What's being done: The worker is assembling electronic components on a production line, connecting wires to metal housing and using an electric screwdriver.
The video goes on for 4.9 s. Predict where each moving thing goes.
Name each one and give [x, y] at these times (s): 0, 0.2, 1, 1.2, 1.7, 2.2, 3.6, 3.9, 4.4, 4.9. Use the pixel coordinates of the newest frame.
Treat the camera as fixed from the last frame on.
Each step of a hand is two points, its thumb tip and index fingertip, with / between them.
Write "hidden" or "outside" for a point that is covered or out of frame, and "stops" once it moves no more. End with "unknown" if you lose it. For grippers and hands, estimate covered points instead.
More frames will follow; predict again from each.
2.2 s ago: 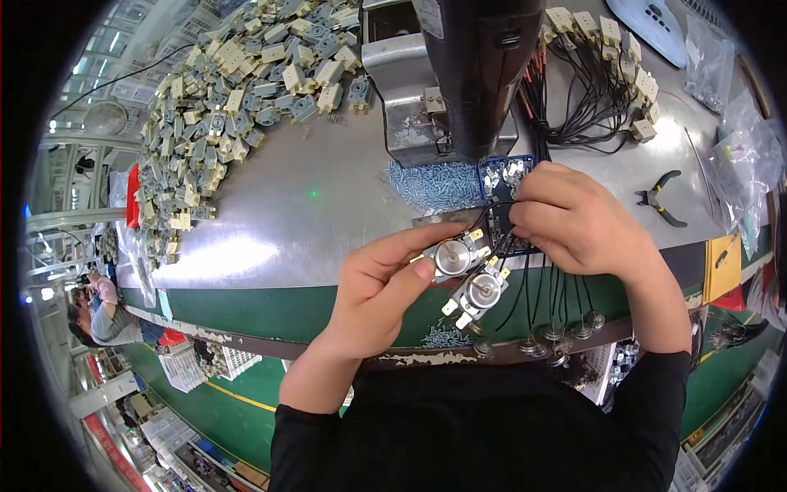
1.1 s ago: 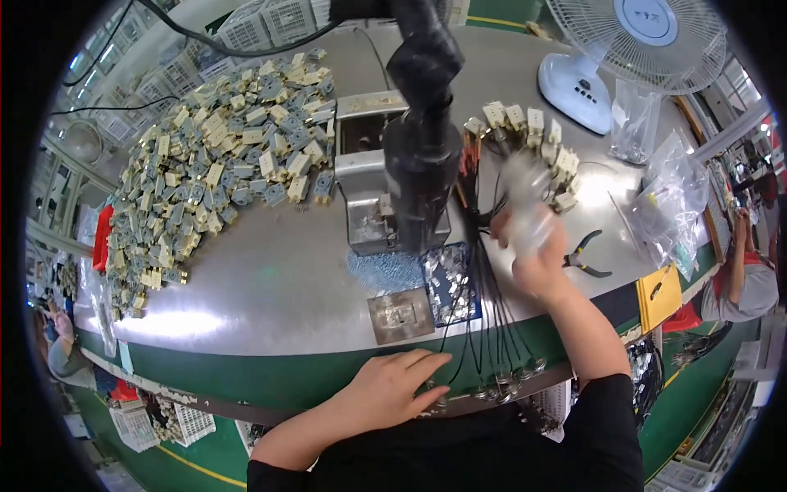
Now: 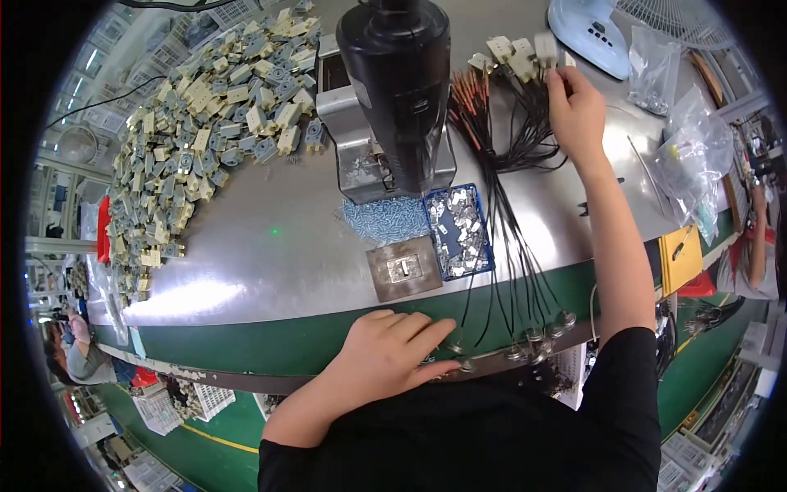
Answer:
pair of cream thermostat assemblies with metal discs and black wires: [545, 49] [554, 63] [548, 60] [548, 60] [548, 60] hidden hidden hidden hidden hidden
round metal capsule with black wire: hidden hidden [490, 392] [539, 370] [357, 339] [331, 320] [390, 327] [367, 309] [371, 275] [360, 280]
left hand: [451, 368]/[449, 324] [456, 368]/[457, 337] [411, 354]/[402, 333] [447, 389]/[457, 355] [371, 364]/[372, 302] [351, 329]/[347, 309] [391, 347]/[404, 327] [355, 307]/[385, 300] [371, 284]/[375, 263] [365, 286]/[381, 267]
right hand: [551, 73]/[553, 87] [557, 100]/[558, 103] [517, 245]/[515, 236] [517, 243]/[525, 233] [418, 314]/[426, 309] [393, 312]/[383, 297] [387, 313]/[395, 296] [410, 299]/[364, 292] [408, 285]/[372, 257] [399, 287]/[364, 264]

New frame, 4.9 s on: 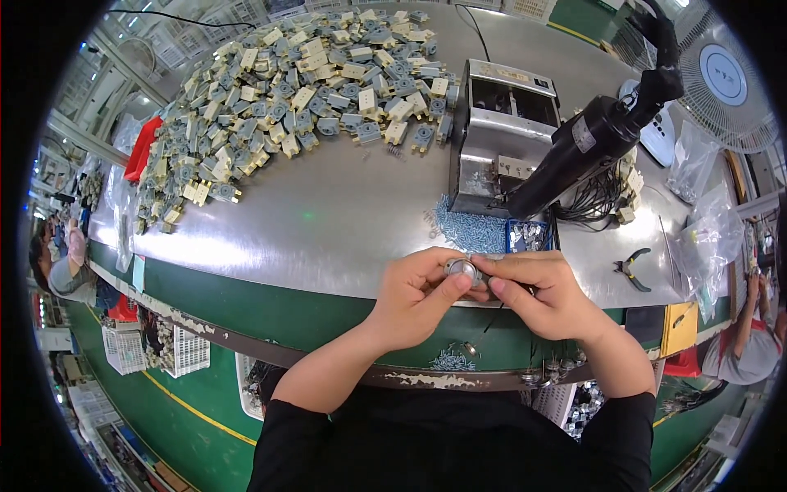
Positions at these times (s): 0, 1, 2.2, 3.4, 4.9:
round metal capsule with black wire: [462, 272] [475, 275] [480, 312] [633, 302] [574, 323]
grey and cream switch housing: hidden hidden [203, 151] [433, 278] [481, 277]
left hand: [466, 278]/[478, 267] [473, 284]/[488, 266] [193, 165]/[203, 158] [456, 306]/[442, 233] [431, 243]/[433, 232]
right hand: [497, 285]/[474, 259] [499, 295]/[483, 270] [525, 272]/[527, 266] [552, 251]/[560, 249] [549, 275]/[545, 272]

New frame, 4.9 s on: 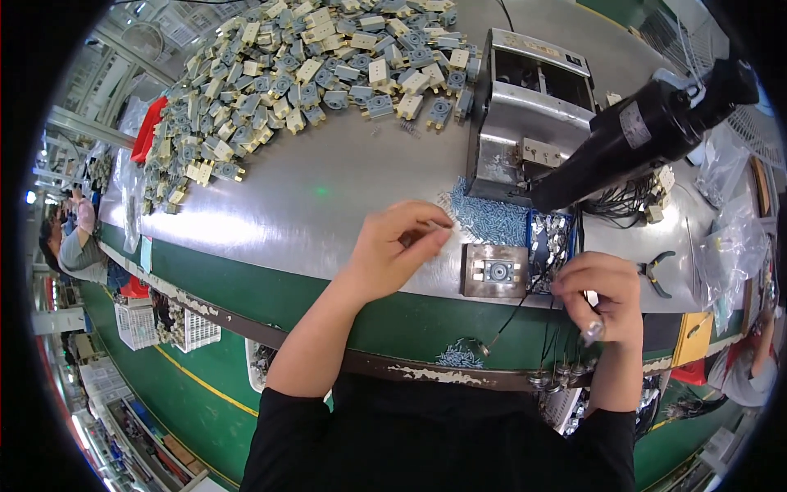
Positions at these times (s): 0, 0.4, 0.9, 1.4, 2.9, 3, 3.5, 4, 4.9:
round metal capsule with black wire: [593, 332] [583, 283] [547, 245] [495, 266] [505, 274] [504, 272] [501, 272] stops
left hand: [443, 230]/[445, 219] [492, 279]/[499, 265] [493, 284]/[496, 266] [499, 285]/[508, 250] [498, 288]/[502, 263] [498, 289]/[502, 263] [499, 287]/[499, 263] [500, 286]/[497, 261] [500, 286]/[505, 264]
right hand: [571, 276]/[567, 272] [614, 302]/[589, 295] [587, 263]/[559, 264] [530, 275]/[521, 280] [535, 268]/[525, 260] [537, 265]/[527, 255] [530, 272]/[524, 265] [523, 265]/[516, 244] [647, 182]/[564, 99]

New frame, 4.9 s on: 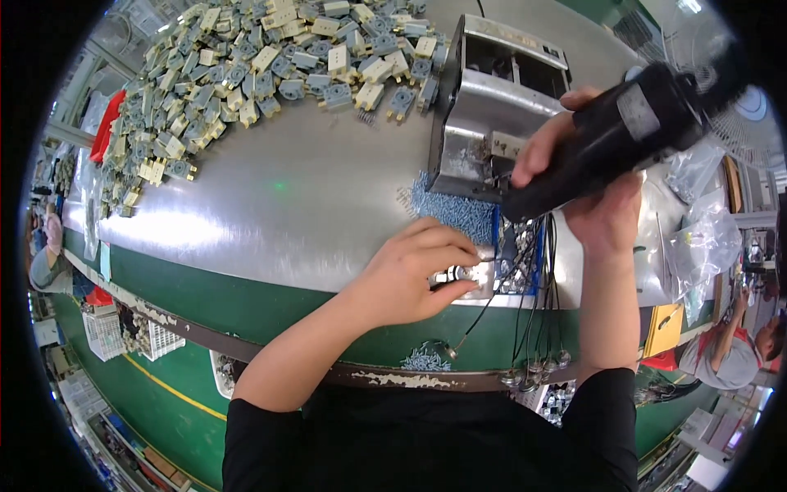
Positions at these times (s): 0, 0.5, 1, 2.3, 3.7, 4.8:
black electric screwdriver: [603, 143] [626, 108] [626, 108] [614, 253] [659, 154] [620, 117]
right hand: [640, 187]/[545, 91] [720, 149]/[602, 40] [725, 161]/[601, 36] [701, 343]/[593, 128] [741, 247]/[652, 62] [712, 154]/[583, 49]

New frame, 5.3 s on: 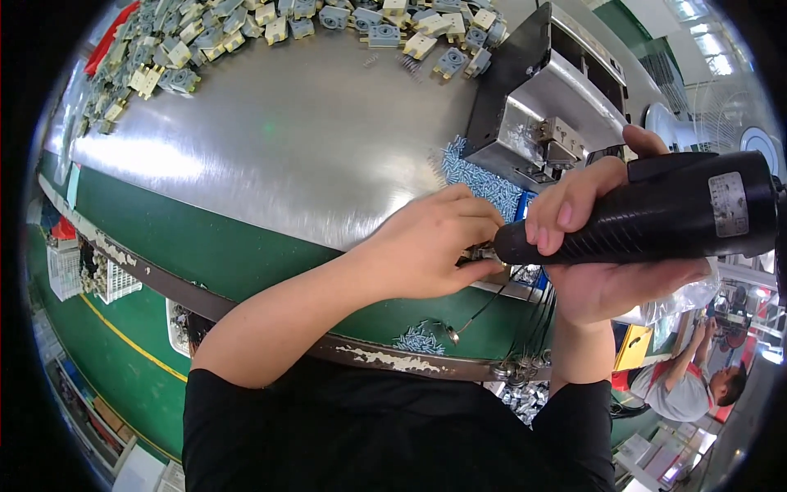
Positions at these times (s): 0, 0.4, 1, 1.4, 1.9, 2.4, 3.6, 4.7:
round metal capsule with black wire: [480, 252] [482, 255] [487, 259] [490, 262] [490, 272] [484, 270] hidden hidden
grey and cream switch housing: [470, 255] [471, 257] [474, 260] [475, 263] [474, 276] [462, 274] hidden hidden
black electric screwdriver: [646, 215] [637, 239] [637, 255] [662, 171] [661, 154] stops
left hand: [492, 269]/[493, 241] [490, 268]/[491, 242] [482, 269]/[493, 243] [480, 276]/[502, 251] [475, 281]/[492, 263] [480, 288]/[485, 263] [476, 341]/[492, 329] [481, 322]/[492, 285]
right hand: [721, 286]/[614, 104] [692, 348]/[615, 155] [684, 352]/[607, 129] [721, 215]/[646, 104] [517, 290]/[528, 248] [486, 288]/[504, 257] [540, 289]/[550, 299] [510, 269]/[525, 247]

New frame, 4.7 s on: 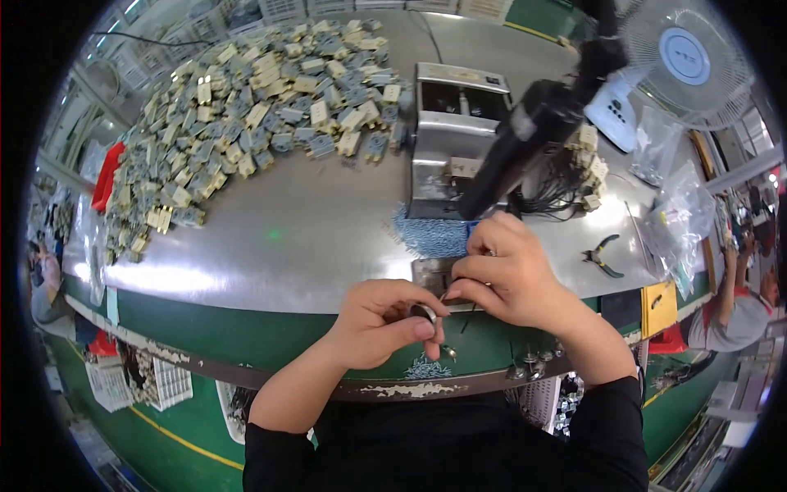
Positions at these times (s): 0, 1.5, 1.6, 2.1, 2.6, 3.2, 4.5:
round metal capsule with black wire: [423, 316] [439, 303] [440, 314] [435, 307] [418, 269] [442, 284] [480, 289]
left hand: [428, 330]/[438, 303] [447, 328]/[453, 305] [448, 329]/[452, 306] [431, 311]/[448, 301] [426, 278]/[426, 264] [391, 269]/[386, 235] [371, 307]/[368, 282]
right hand: [455, 287]/[458, 267] [443, 309]/[470, 299] [447, 316]/[473, 303] [450, 292]/[441, 276] [457, 290]/[427, 261] [475, 298]/[457, 261] [500, 245]/[494, 235]

